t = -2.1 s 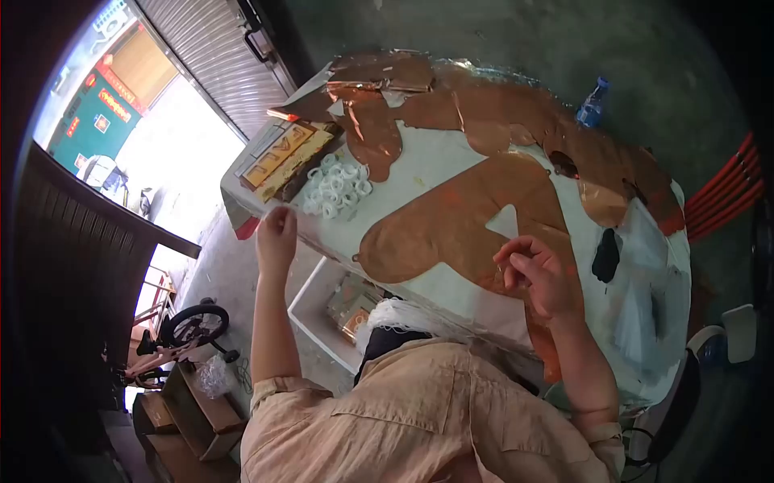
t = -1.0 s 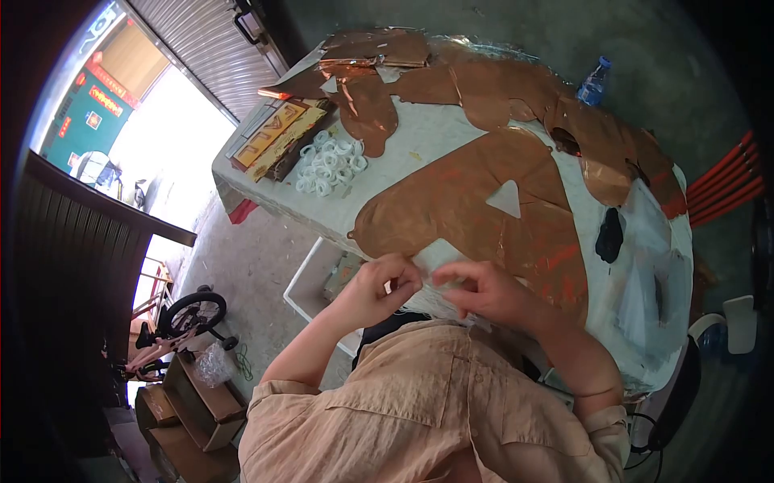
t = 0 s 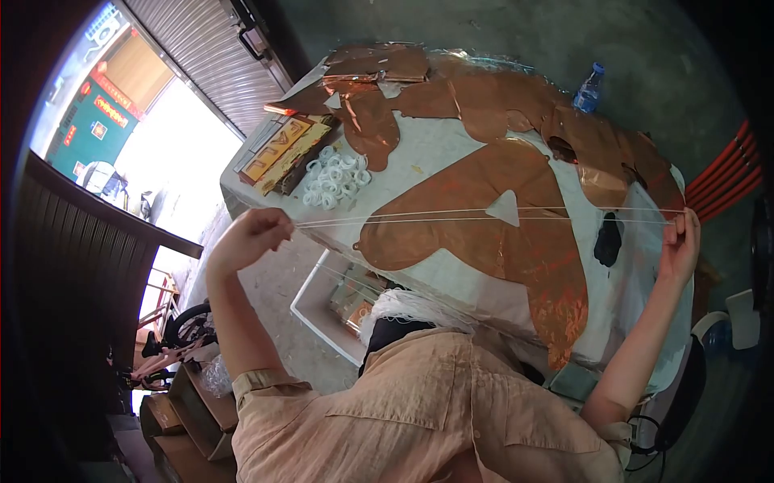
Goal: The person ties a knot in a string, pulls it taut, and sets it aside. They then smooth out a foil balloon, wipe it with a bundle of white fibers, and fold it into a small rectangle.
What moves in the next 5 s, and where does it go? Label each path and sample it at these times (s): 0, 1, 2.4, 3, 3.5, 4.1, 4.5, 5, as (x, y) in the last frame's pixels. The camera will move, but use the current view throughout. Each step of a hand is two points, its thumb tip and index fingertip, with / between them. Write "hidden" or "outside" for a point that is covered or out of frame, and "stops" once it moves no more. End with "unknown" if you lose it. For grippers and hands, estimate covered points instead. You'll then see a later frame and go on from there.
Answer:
white string: (484, 214) (412, 244) (480, 234) (482, 226) (477, 251) (473, 234) (470, 224) (470, 253)
left hand: (287, 229)/(288, 237) (405, 243)/(406, 233) (474, 264)/(474, 265) (474, 252)/(474, 256) (463, 228)/(468, 236) (467, 240)/(475, 244) (459, 240)/(473, 241) (467, 247)/(464, 241)
right hand: (688, 214)/(685, 207) (512, 271)/(506, 264) (488, 228)/(482, 236) (489, 223)/(480, 225) (487, 246)/(476, 249) (484, 236)/(472, 232) (478, 239)/(471, 226) (475, 254)/(467, 252)

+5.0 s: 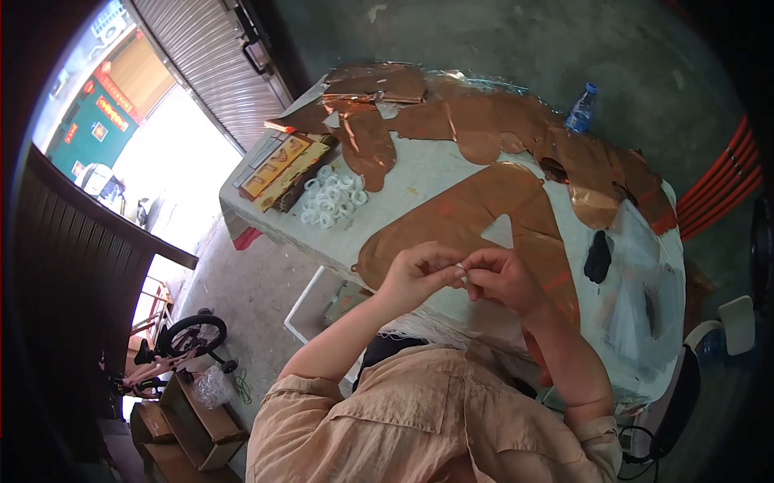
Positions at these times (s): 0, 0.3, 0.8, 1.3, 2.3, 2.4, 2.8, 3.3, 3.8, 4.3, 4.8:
white string: (462, 273) (449, 264) (309, 187) hidden hidden hidden hidden hidden hidden hidden hidden
white string: hidden hidden hidden hidden (400, 308) (412, 310) (465, 250) (507, 235) (416, 257) (426, 275) (472, 254)
left hand: (459, 267)/(457, 261) (440, 260)/(436, 256) (308, 192)/(306, 192) (280, 214)/(280, 212) (397, 313)/(397, 311) (402, 314)/(401, 312) (466, 266)/(480, 262) (340, 246)/(337, 256) (187, 208)/(195, 208) (420, 278)/(421, 267) (461, 281)/(459, 281)
right hand: (467, 274)/(459, 272) (469, 253)/(454, 241) (512, 248)/(503, 240) (514, 259)/(506, 251) (472, 291)/(463, 285) (457, 303)/(454, 300) (476, 221)/(466, 226) (689, 234)/(685, 224) (658, 293)/(650, 293) (491, 291)/(490, 289) (478, 257)/(466, 261)

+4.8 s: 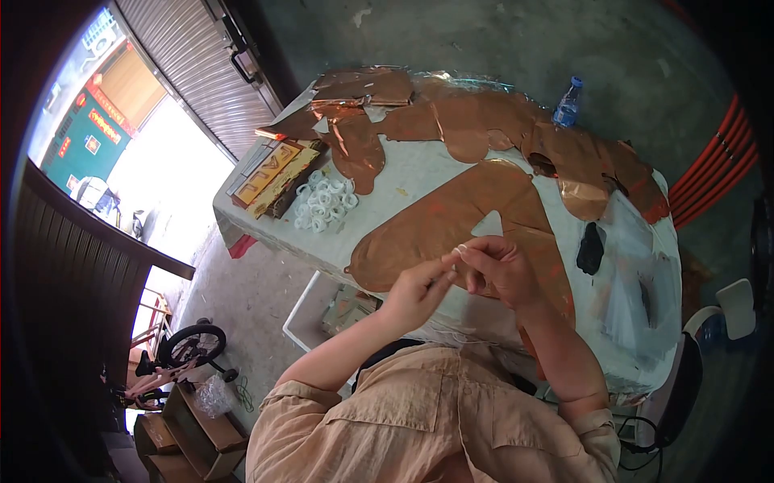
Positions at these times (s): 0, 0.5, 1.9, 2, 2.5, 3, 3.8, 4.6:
white string: (461, 250) (455, 274) (460, 251) (462, 246) (463, 255) (457, 267) (318, 202) (346, 178)
left hand: (451, 277)/(450, 278) (451, 262)/(453, 269) (456, 268)/(460, 275) (457, 279)/(458, 284) (429, 250)/(437, 247) (445, 265)/(451, 260) (335, 216)/(333, 214) (353, 195)/(351, 184)
right hand: (466, 252)/(455, 257) (469, 266)/(459, 270) (470, 262)/(455, 259) (471, 257)/(456, 252) (473, 260)/(458, 259) (465, 264)/(452, 265) (537, 238)/(531, 228) unknown

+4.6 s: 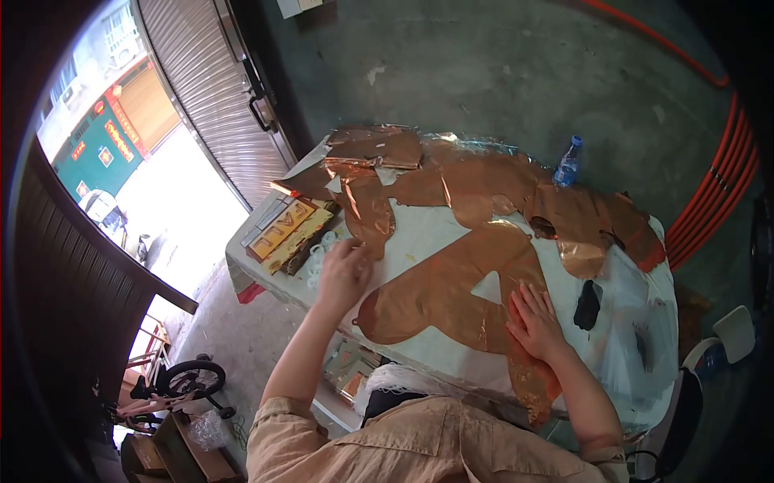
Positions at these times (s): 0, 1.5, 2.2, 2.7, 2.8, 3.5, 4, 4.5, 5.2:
white string: (359, 244) hidden (408, 220) stops
copper foil letter F balloon: (576, 214) (576, 214) (573, 219) (554, 172) (582, 161) (543, 247) (507, 289) (502, 285) (487, 303)
left hand: (366, 262)/(365, 251) (469, 131)/(462, 130) (503, 210)/(506, 198) (472, 226)/(476, 203) (469, 229)/(470, 209) (446, 302)/(459, 274) (454, 327)/(461, 296) (445, 328)/(452, 296) (443, 329)/(454, 298)

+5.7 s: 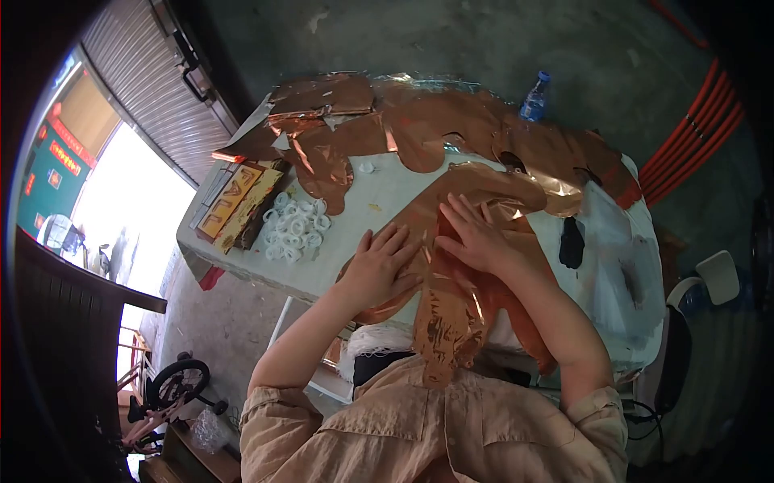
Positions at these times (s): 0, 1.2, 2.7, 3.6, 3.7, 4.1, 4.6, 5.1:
large bundle of white strings: (382, 339) (382, 339) (579, 242) (572, 341) (554, 351) (514, 359) (511, 380) (551, 335)
copper foil letter F balloon: (457, 251) (456, 254) (482, 270) stops
left hand: (416, 280)/(417, 239) (358, 308)/(358, 290) (455, 305)/(522, 358) (477, 365)/(491, 332) (482, 370)/(494, 343) (512, 363)/(552, 340) (523, 421)/(569, 389) (499, 398)/(519, 367)
right hand: (439, 241)/(445, 202) (448, 237)/(451, 197) (619, 450)/(564, 295) (574, 383)/(603, 353) (559, 387)/(578, 327) (494, 383)/(490, 357) (507, 412)/(492, 379) (597, 348)/(595, 299)

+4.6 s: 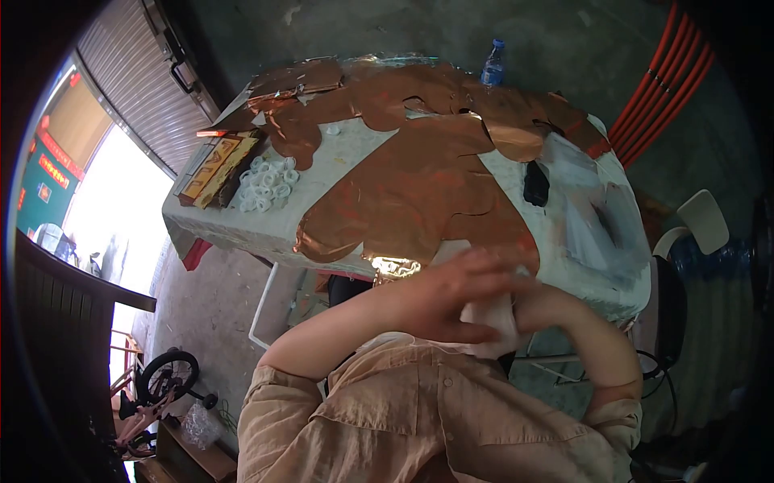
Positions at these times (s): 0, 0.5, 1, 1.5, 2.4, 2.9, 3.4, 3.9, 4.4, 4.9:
large bundle of white strings: (486, 316) (516, 253) (539, 252) (504, 312) (489, 291) (490, 200) (577, 184) (719, 297) (708, 205) (694, 217)
left hand: (495, 335)/(539, 281) (466, 314)/(477, 265) (447, 232)/(492, 249) (439, 265)/(476, 237) (467, 287)/(502, 229) (478, 229)/(490, 205) (476, 59)/(531, 79) (512, 268)/(527, 241) (558, 296)/(567, 242) (574, 340)/(590, 319)
right hand: (480, 338)/(460, 303) (561, 233)/(548, 188) (617, 209)/(608, 164) (551, 304)/(561, 281) (528, 247)/(552, 221) (556, 240)/(581, 168) (572, 364)/(566, 285) unknown

